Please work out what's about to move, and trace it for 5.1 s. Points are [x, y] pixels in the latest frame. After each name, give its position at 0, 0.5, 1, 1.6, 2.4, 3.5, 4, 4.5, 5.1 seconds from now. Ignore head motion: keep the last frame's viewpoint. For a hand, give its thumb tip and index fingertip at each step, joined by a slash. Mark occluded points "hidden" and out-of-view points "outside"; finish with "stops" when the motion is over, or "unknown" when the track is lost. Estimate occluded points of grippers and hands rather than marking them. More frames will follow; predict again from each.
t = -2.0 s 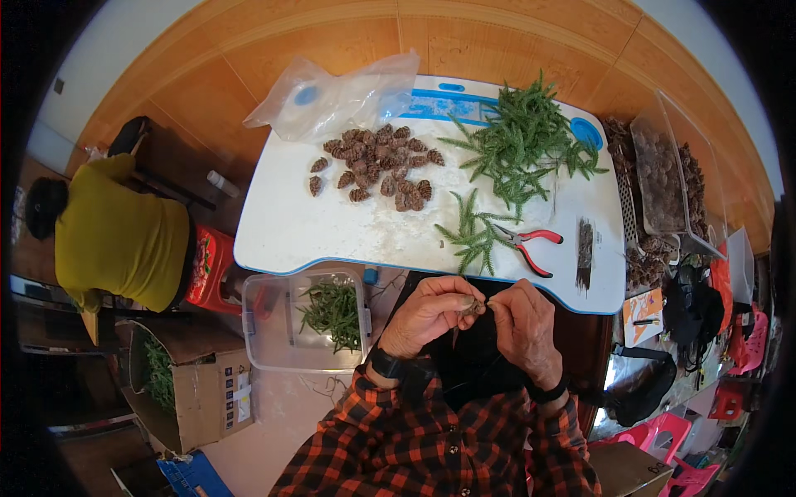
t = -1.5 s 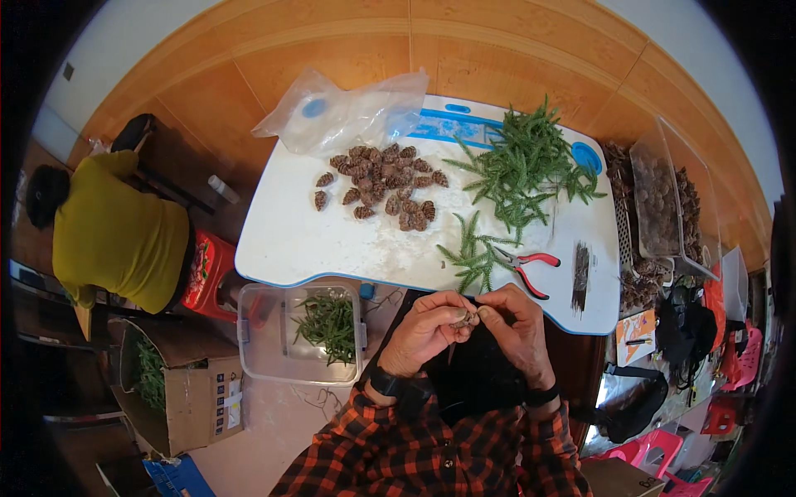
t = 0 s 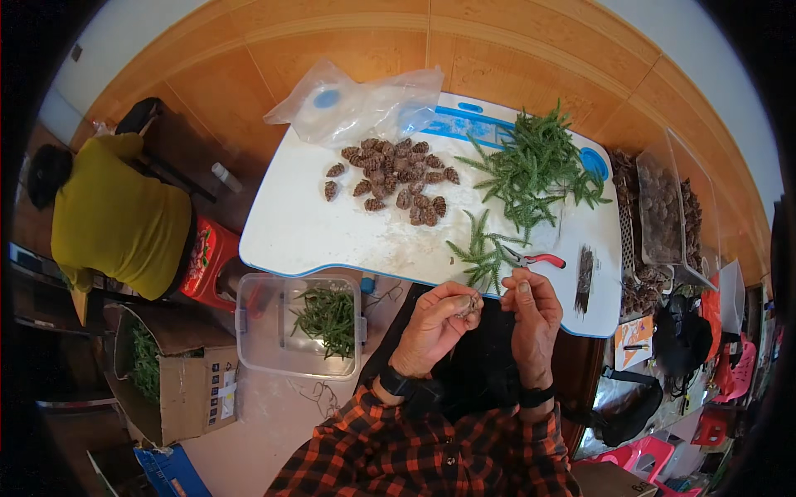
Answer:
small brown pine cone: [470, 306] [474, 306] [484, 309] [488, 312] [489, 312] [496, 328] stops
thin dark wire: [491, 297] [486, 298] [494, 302] [495, 310] [496, 309] [502, 321] stops
left hand: [463, 298]/[472, 292] [462, 298]/[472, 294] [470, 302]/[482, 297] [475, 306]/[488, 300] [477, 304]/[491, 297] [487, 322]/[495, 318] stops
right hand: [521, 282]/[515, 275] [496, 302]/[494, 293] [503, 307]/[504, 303] [507, 312]/[510, 306] [503, 313]/[506, 311] [507, 308]/[505, 313] [505, 303]/[501, 307] [505, 300]/[502, 303] [510, 293]/[503, 295]

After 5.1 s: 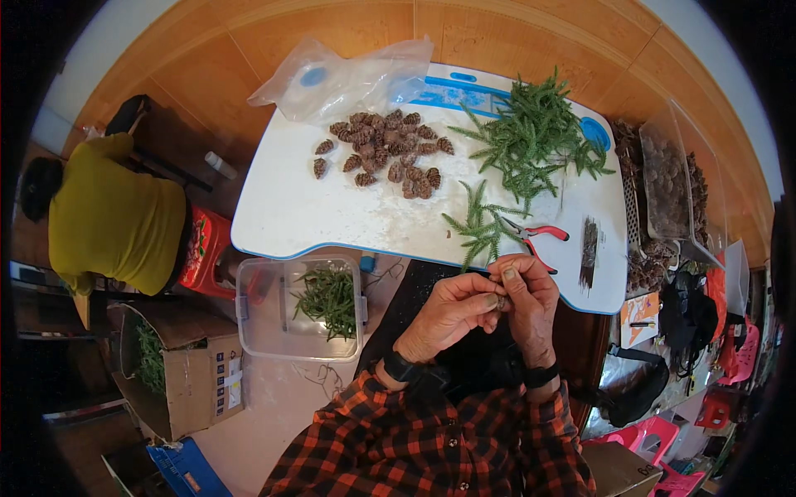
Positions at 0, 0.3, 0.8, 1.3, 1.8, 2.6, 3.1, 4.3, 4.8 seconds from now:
small brown pine cone: [501, 303] [490, 288] [482, 283] [482, 285] [485, 288] [479, 287] [479, 283] [488, 291] [489, 300]
thin dark wire: [507, 296] [501, 286] [488, 293] [487, 296] [490, 298] [488, 301] [489, 300] [494, 295] [497, 304]
left hand: [488, 297]/[500, 289] [478, 283]/[488, 275] [475, 277]/[482, 268] [476, 276]/[484, 268] [483, 280]/[489, 269] [481, 281]/[485, 268] [477, 278]/[484, 266] [483, 285]/[493, 274] [485, 296]/[493, 290]
right hand: [511, 268]/[504, 270] [519, 273]/[513, 274] [488, 302]/[499, 297] [487, 299]/[496, 295] [490, 304]/[496, 293] [489, 308]/[491, 296] [494, 308]/[495, 296] [501, 293]/[496, 299] [503, 304]/[503, 305]

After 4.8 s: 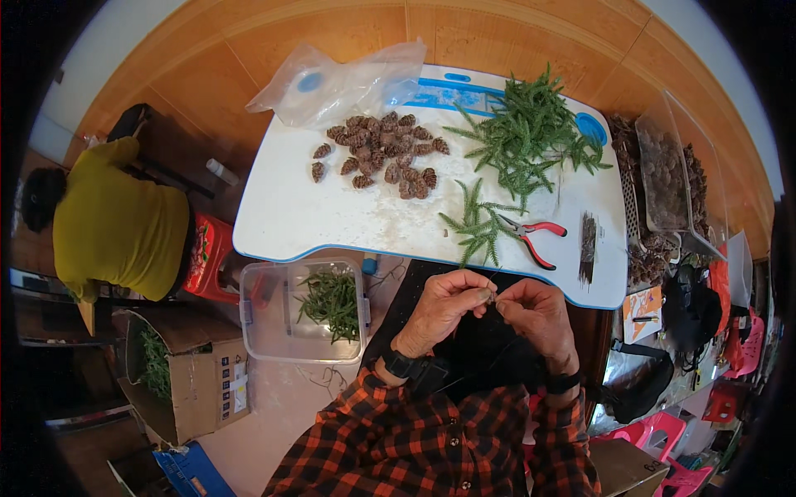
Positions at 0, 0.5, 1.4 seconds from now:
thin dark wire: [495, 301] [496, 294] [489, 285]
left hand: [483, 293]/[491, 287] [479, 291]/[487, 289] [474, 278]/[480, 277]
right hand: [502, 301]/[501, 302] [502, 293]/[500, 290] [496, 282]/[494, 282]

